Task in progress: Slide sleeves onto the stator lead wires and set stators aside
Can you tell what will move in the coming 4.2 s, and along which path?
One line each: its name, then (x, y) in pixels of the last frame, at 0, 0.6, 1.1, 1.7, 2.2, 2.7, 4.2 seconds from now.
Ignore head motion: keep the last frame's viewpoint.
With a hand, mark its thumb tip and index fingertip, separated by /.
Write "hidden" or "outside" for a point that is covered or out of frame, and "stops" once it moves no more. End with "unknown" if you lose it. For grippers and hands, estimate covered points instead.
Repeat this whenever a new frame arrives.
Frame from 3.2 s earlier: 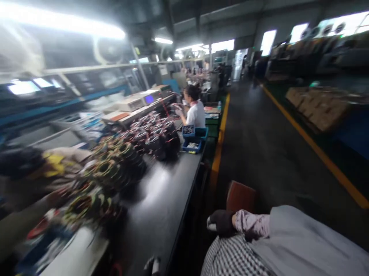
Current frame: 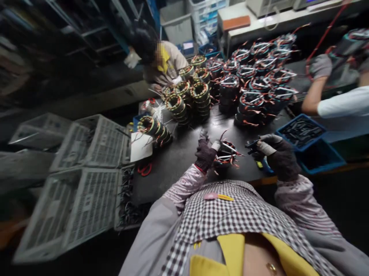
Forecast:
stator with red and white lead wires: (218, 152) (224, 155) (227, 153) (228, 152) (228, 151) (229, 151) (233, 150)
bunch of black insulating sleeves: (253, 146) (229, 145) (245, 145) (245, 158) (245, 156) (245, 155) (245, 150)
right hand: (254, 142)/(259, 141) (229, 147)/(226, 146) (244, 149)/(241, 146) (247, 158)/(245, 157) (239, 150)/(237, 144) (250, 155)/(248, 154) (247, 149)/(243, 144)

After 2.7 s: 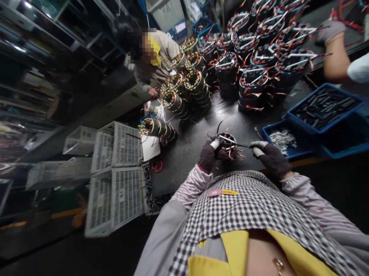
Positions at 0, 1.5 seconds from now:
left hand: (222, 138)/(220, 138) (236, 146)/(233, 139)
right hand: (251, 147)/(250, 145) (245, 142)/(241, 135)

